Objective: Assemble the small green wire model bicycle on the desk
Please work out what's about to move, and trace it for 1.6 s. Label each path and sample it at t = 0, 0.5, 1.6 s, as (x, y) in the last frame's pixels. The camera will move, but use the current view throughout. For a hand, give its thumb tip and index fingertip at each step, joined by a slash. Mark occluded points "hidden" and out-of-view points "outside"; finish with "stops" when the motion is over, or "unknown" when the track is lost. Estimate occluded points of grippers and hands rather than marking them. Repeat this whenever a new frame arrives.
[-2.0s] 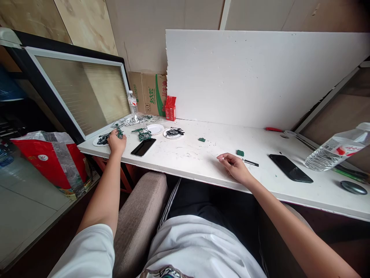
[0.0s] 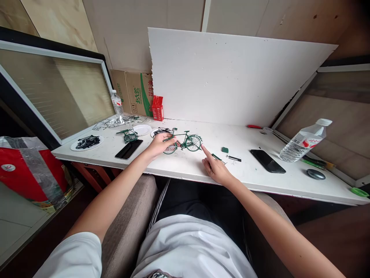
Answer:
small green wire model bicycle: (182, 141) (183, 141) (104, 130)
left hand: (179, 137)/(177, 140) (179, 138)/(178, 141) (108, 135)/(102, 131)
right hand: (204, 162)/(203, 145) (203, 163)/(201, 148) (202, 165)/(197, 163)

